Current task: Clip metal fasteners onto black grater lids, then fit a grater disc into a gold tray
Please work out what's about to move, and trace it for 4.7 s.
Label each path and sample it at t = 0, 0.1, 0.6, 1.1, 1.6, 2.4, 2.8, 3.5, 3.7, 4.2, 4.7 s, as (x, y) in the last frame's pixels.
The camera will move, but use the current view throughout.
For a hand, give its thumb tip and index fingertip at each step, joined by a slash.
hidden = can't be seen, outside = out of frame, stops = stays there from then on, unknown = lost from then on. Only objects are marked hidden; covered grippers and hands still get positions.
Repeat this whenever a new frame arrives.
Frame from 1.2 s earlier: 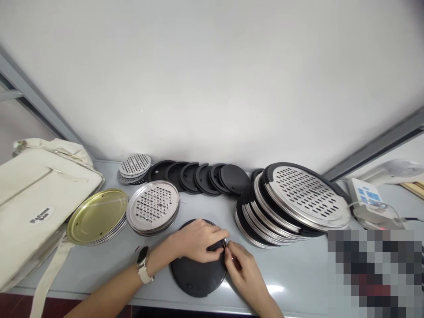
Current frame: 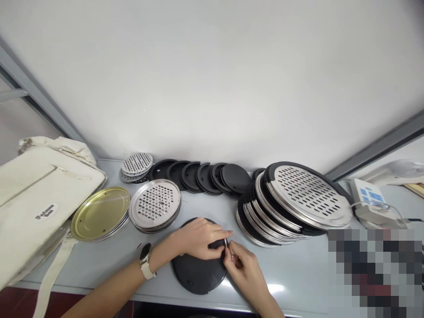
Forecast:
black round grater lid: (200, 256) (200, 257) (201, 257) (201, 258) (200, 258) (200, 259) (200, 257) (200, 257) (200, 255) (200, 256) (202, 272)
small metal fastener clip: (227, 243) (226, 243) (227, 244) (228, 245) (229, 243) (229, 241) (228, 237) (226, 238) (225, 239) (229, 252) (230, 260)
left hand: (222, 247)/(233, 235) (222, 247)/(233, 235) (222, 249)/(232, 237) (223, 248)/(226, 241) (222, 238)/(224, 238) (225, 231)/(229, 236) (226, 230)/(228, 233) (219, 225)/(215, 231) (219, 226)/(213, 232) (223, 238)/(215, 242) (226, 252)/(216, 255)
right hand: (226, 249)/(235, 263) (226, 250)/(235, 264) (226, 251)/(237, 265) (228, 250)/(239, 265) (228, 246)/(238, 261) (229, 244)/(236, 257) (230, 245)/(228, 247) (228, 242)/(232, 254) (228, 244)/(233, 258) (232, 260)/(234, 274) (234, 266)/(240, 282)

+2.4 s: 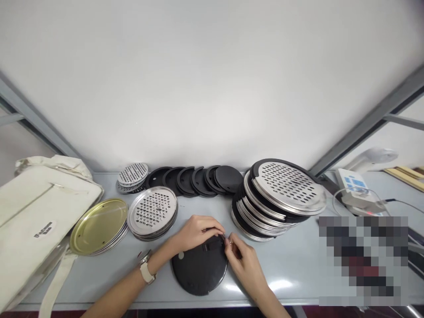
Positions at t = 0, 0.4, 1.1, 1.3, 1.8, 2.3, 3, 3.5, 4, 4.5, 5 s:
black round grater lid: (199, 259) (199, 257) (200, 258) (200, 256) (200, 256) (202, 272) (202, 276) (200, 276) (203, 278) stops
small metal fastener clip: (226, 238) (225, 235) (223, 236) (222, 237) (226, 249) (228, 256) (232, 261) (229, 261) (230, 257) (231, 257) (237, 258)
left hand: (221, 230)/(225, 234) (222, 229)/(224, 231) (216, 224)/(212, 231) (216, 225)/(211, 232) (221, 236)/(214, 242) (224, 249)/(215, 254) (220, 274)/(224, 243) (216, 270)/(221, 243) (218, 267)/(218, 240) stops
right hand: (226, 241)/(234, 254) (227, 242)/(225, 244) (225, 240)/(230, 251) (226, 242)/(231, 255) (230, 257)/(233, 270) (232, 262)/(239, 277) (232, 264)/(240, 279) (232, 266)/(237, 281) (231, 264)/(236, 279) (233, 266)/(235, 273) (245, 258)/(241, 255)

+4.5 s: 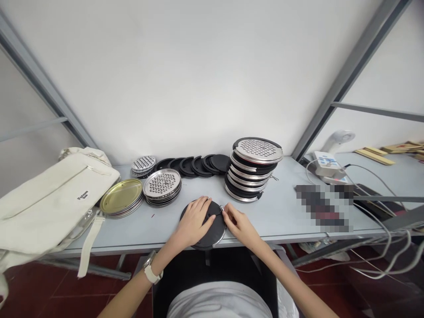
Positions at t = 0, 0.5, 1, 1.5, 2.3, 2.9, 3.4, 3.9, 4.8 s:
right hand: (224, 213)/(226, 219) (232, 205)/(230, 207) (224, 209)/(221, 208) (225, 211)/(219, 207) (226, 210)/(218, 207) (226, 210)/(218, 207) (226, 212)/(220, 207) (226, 213)/(221, 208) (226, 216)/(223, 212)

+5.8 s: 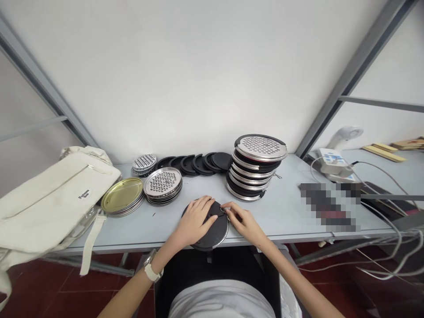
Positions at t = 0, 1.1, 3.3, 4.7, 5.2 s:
left hand: (216, 216)/(217, 201) (215, 214)/(215, 200) (230, 233)/(238, 230) unknown

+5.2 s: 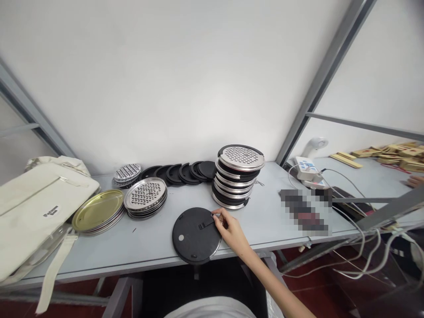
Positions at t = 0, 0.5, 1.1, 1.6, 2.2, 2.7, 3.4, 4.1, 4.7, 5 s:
right hand: (215, 216)/(212, 216) (215, 217)/(212, 216) (217, 216)/(213, 216) (215, 218)/(212, 216) (216, 217)/(217, 221) stops

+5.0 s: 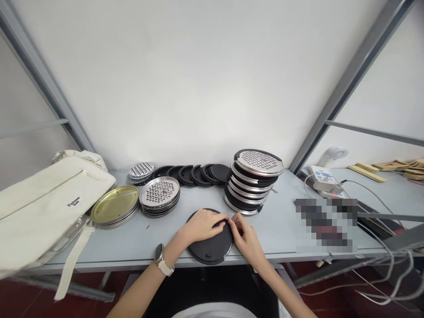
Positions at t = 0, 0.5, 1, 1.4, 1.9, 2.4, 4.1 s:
right hand: (231, 221)/(233, 228) (231, 220)/(231, 225) (232, 219)/(227, 217) (231, 219)/(226, 215) (230, 220)/(226, 217) (230, 219)/(226, 219) (232, 218)/(232, 217)

